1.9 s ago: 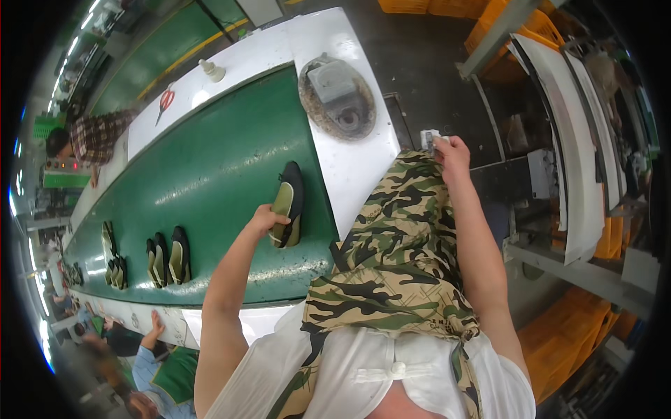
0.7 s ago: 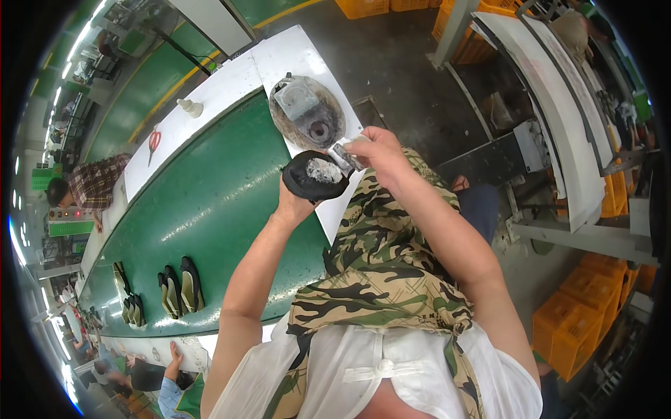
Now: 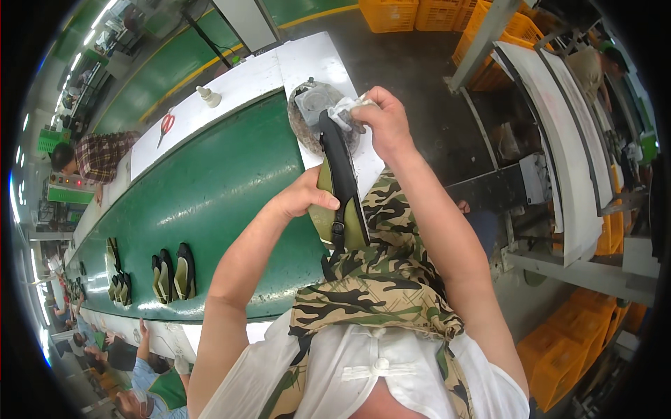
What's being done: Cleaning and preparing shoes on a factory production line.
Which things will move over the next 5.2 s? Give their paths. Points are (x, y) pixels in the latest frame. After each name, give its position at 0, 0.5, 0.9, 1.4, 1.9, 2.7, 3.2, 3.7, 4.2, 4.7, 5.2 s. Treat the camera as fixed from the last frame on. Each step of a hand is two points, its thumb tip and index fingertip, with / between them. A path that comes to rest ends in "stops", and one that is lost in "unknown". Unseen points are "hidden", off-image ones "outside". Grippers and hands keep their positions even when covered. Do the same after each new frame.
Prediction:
crumpled white cloth: (347, 112) (359, 164) (407, 178) (451, 163) (460, 181) (460, 175) (456, 175) (460, 182) (470, 191) (474, 180) (474, 173)
olive and black wedge shoe: (339, 183) (335, 182) (344, 164) (400, 129) (581, 20) hidden hidden hidden hidden hidden hidden
left hand: (338, 206)/(349, 173) (326, 176)/(343, 164) (336, 157)/(348, 147) (392, 117)/(400, 113) (585, 41)/(575, 4) unknown
right hand: (354, 113)/(364, 110) (367, 163)/(375, 158) (412, 184)/(421, 180) (455, 169)/(458, 169) (460, 182)/(463, 183) (462, 177)/(464, 176) (458, 176)/(460, 176) (463, 182)/(467, 184) (475, 191)/(475, 191) (482, 177)/(478, 175) (483, 170)/(478, 168)

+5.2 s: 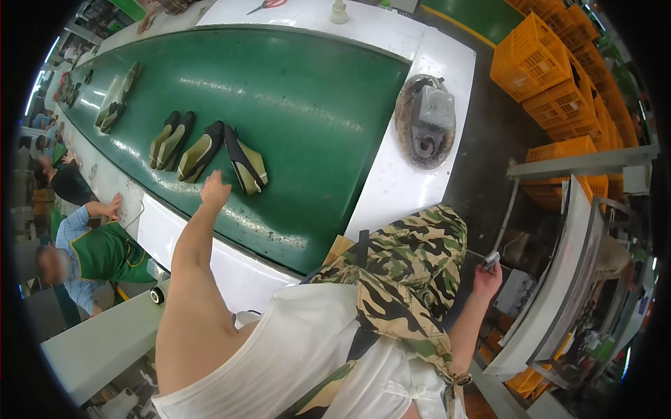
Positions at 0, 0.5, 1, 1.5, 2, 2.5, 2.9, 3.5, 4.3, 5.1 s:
crumpled white cloth: (491, 260) (496, 253) (494, 251) (494, 235) (492, 225) (439, 176) (442, 174) (445, 185) (486, 182) (492, 258)
olive and black wedge shoe: (244, 161) (244, 161) (224, 160) (260, 174) (276, 155) (379, 187) (419, 214) (433, 197) (453, 225) (489, 226)
left hand: (231, 182)/(218, 167) (276, 174)/(250, 146) (235, 190)/(218, 172) (258, 196)/(248, 170) (285, 171)/(284, 156) (368, 194)/(373, 157) (392, 193)/(405, 167) (407, 201)/(420, 169) (428, 228)/(438, 210) (476, 207)/(477, 195)
right hand: (499, 264)/(497, 259) (504, 255)/(501, 249) (502, 253)/(500, 247) (502, 238)/(500, 231) (500, 227)/(496, 223) (444, 179)/(448, 180) (443, 174)/(449, 176) (452, 180)/(456, 180) (490, 186)/(498, 191) (492, 261)/(498, 264)

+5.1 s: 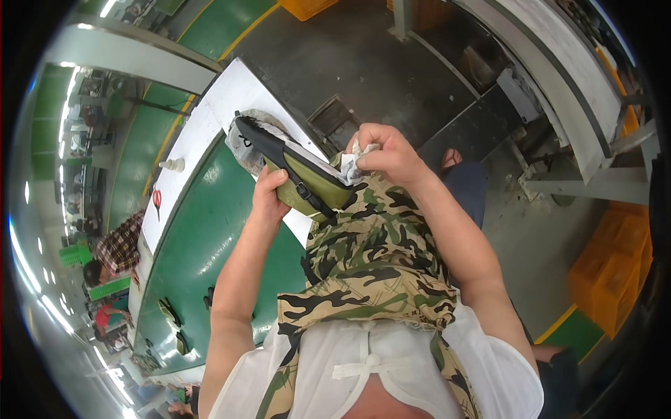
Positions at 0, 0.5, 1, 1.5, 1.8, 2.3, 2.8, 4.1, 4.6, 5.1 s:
crumpled white cloth: (354, 162) (381, 137) (426, 135) (426, 129) (425, 134) (449, 137) (432, 111) (277, 170) (246, 163) (254, 173)
olive and black wedge shoe: (295, 170) (311, 123) outside outside outside stops
olive and black wedge shoe: (238, 297) (238, 297) (238, 297) (238, 297) (238, 297) (238, 297) (252, 288) (262, 215) (277, 188) (279, 206)
left hand: (283, 170)/(295, 150) (318, 145)/(305, 112) outside outside outside (277, 260)/(265, 255) (255, 294)/(242, 292) (269, 217)/(250, 192) (289, 218)/(276, 188) (269, 222)/(281, 191)
right hand: (361, 163)/(369, 155) (382, 135)/(387, 130) (434, 132)/(436, 136) (431, 127)/(434, 131) (429, 131)/(433, 134) (452, 132)/(449, 131) (438, 103)/(432, 103) (273, 167)/(279, 160) (242, 157)/(250, 148) (258, 167)/(262, 160)

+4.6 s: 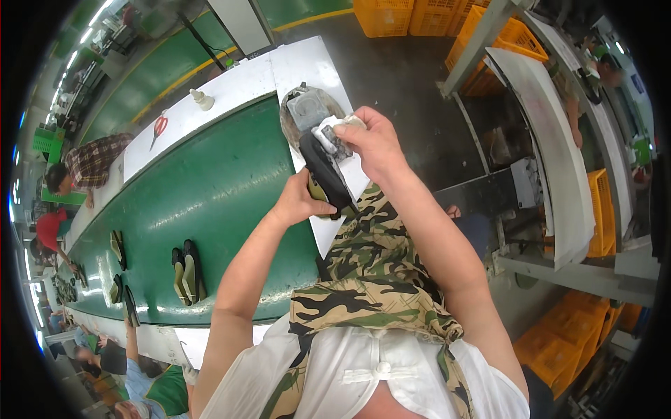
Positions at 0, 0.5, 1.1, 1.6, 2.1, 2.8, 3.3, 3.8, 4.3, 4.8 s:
crumpled white cloth: (337, 137) (333, 151) (365, 199) (399, 175) (449, 184) (452, 185) (448, 185) (452, 176) (404, 164) (351, 177)
olive and black wedge shoe: (328, 176) (327, 194) (314, 189) (334, 158) (498, 36) (621, 83) hidden hidden hidden hidden
olive and black wedge shoe: hidden hidden hidden hidden hidden hidden (228, 274) (228, 274) (232, 268) (265, 203)
left hand: (333, 209)/(328, 175) (321, 205)/(332, 180) (304, 186)/(313, 169) (327, 165)/(325, 138) (511, 48)/(496, 12) (621, 90)/(618, 71) (277, 150)/(268, 130) (212, 270)/(195, 265) (248, 271)/(234, 271) (284, 215)/(278, 194)
right hand: (338, 129)/(348, 126) (340, 147)/(349, 143) (370, 198)/(378, 191) (394, 177)/(401, 173) (454, 184)/(455, 186) (456, 185)/(457, 188) (456, 187)/(458, 189) (460, 174)/(460, 173) (412, 161)/(414, 160) (352, 175)/(357, 171)

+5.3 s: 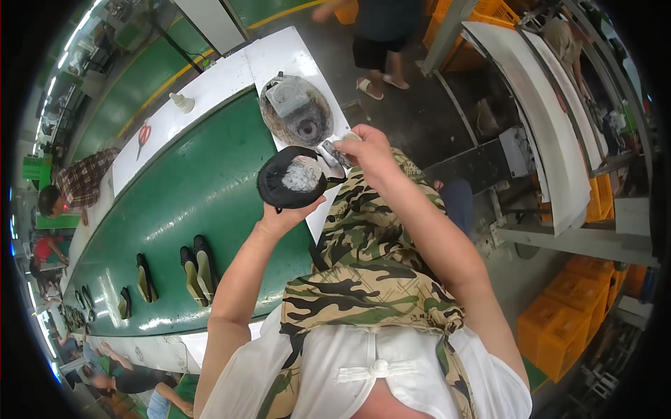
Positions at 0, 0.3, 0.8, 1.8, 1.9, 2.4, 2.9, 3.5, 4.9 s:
crumpled white cloth: (338, 151) (336, 129) (355, 101) (440, 161) (432, 157) (453, 164) (445, 162) (452, 164) (307, 128)
olive and black wedge shoe: (296, 176) (319, 165) (337, 186) (424, 123) (429, 117) (580, 4) hidden hidden hidden
olive and black wedge shoe: (204, 267) (204, 267) (204, 267) (204, 267) (204, 267) (204, 267) (204, 267) (204, 267) (232, 254)
left hand: (325, 203)/(310, 166) (337, 199)/(325, 167) (340, 214)/(353, 180) (394, 141)/(392, 116) (400, 141)/(396, 114) (548, 12)/outside unknown
right hand: (338, 143)/(344, 140) (337, 123)/(347, 119) (360, 106)/(371, 103) (440, 164)/(445, 163) (435, 158)/(439, 158) (459, 166)/(459, 167) (450, 165)/(452, 168) (459, 169)/(460, 172) (316, 127)/(316, 128)

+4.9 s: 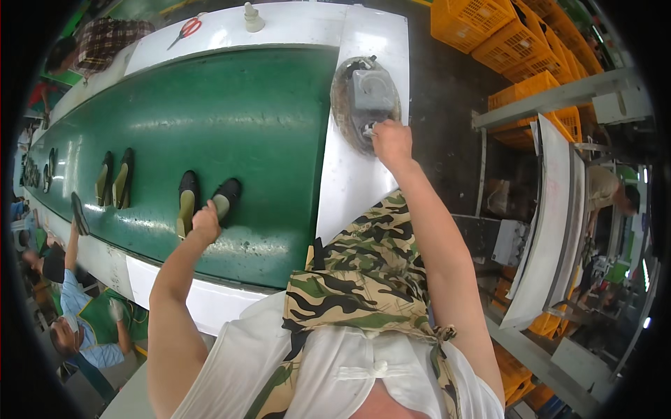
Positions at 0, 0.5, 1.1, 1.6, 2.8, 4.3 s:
crumpled white cloth: (370, 130) (371, 129) (384, 145) (371, 155) (389, 115) (486, 234)
olive and black wedge shoe: (221, 203) (224, 210) (276, 152) (303, 173) (344, 185) (528, 193)
left hand: (216, 227)/(208, 203) (224, 229)/(212, 212) (295, 178)/(288, 153) (333, 209)/(332, 178) (338, 222)/(355, 187) (523, 214)/(529, 191)
right hand: (380, 135)/(379, 135) (378, 133)/(376, 133) (389, 144)/(393, 144) (370, 153)/(376, 150) (392, 123)/(403, 123) (486, 239)/(485, 238)

